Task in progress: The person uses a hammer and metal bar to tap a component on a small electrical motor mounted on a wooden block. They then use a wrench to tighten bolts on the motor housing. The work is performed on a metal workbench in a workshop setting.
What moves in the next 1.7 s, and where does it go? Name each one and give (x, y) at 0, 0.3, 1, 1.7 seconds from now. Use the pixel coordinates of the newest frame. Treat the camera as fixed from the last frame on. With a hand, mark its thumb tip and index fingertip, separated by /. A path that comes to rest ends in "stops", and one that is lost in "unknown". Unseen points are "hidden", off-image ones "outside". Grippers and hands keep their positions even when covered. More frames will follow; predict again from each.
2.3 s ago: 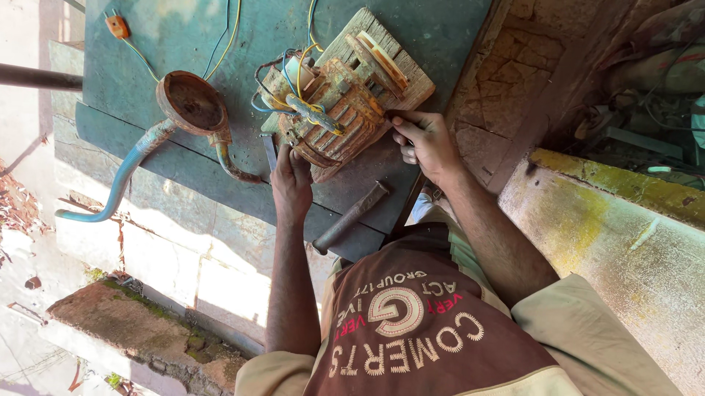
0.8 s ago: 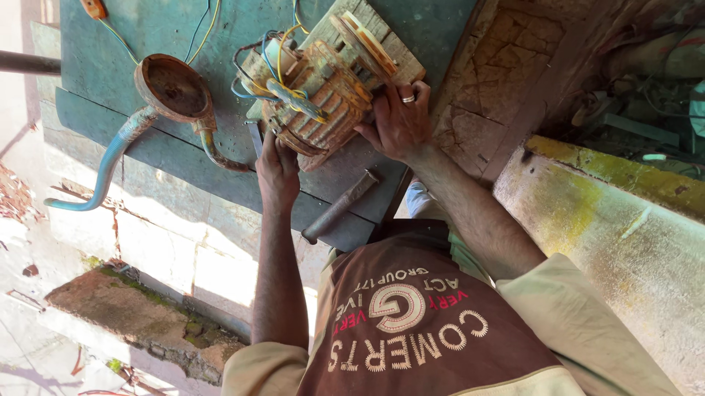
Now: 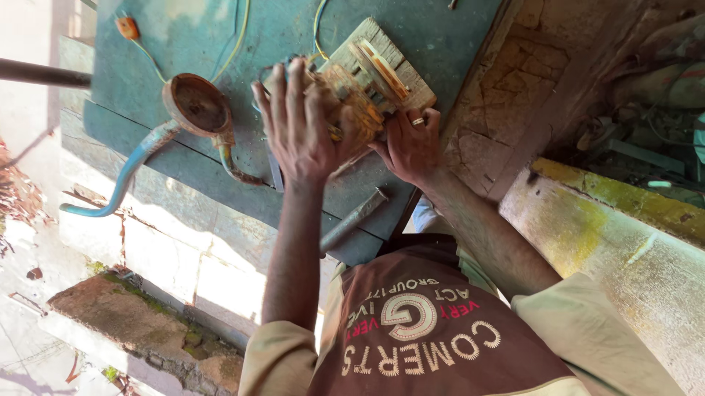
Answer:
rusty orange electric motor: (344, 107) (333, 91) (322, 70) (325, 69)
left hand: (339, 97)/(313, 75) (308, 64)/(296, 47) (288, 22)/(278, 13) (288, 25)/(278, 20)
right hand: (366, 142)/(386, 123) (352, 130)/(381, 106) (345, 107)/(377, 73) (420, 95)/(419, 87)

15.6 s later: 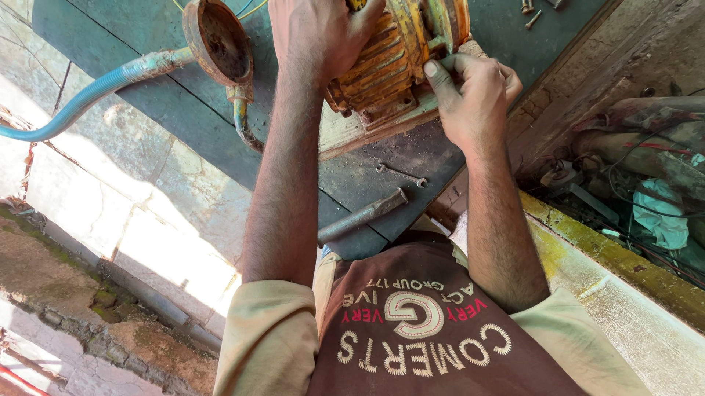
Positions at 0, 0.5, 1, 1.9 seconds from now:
right hand: (425, 65)/(434, 77) (432, 65)/(434, 78) (443, 41)/(460, 34) (307, 82)/(316, 69)

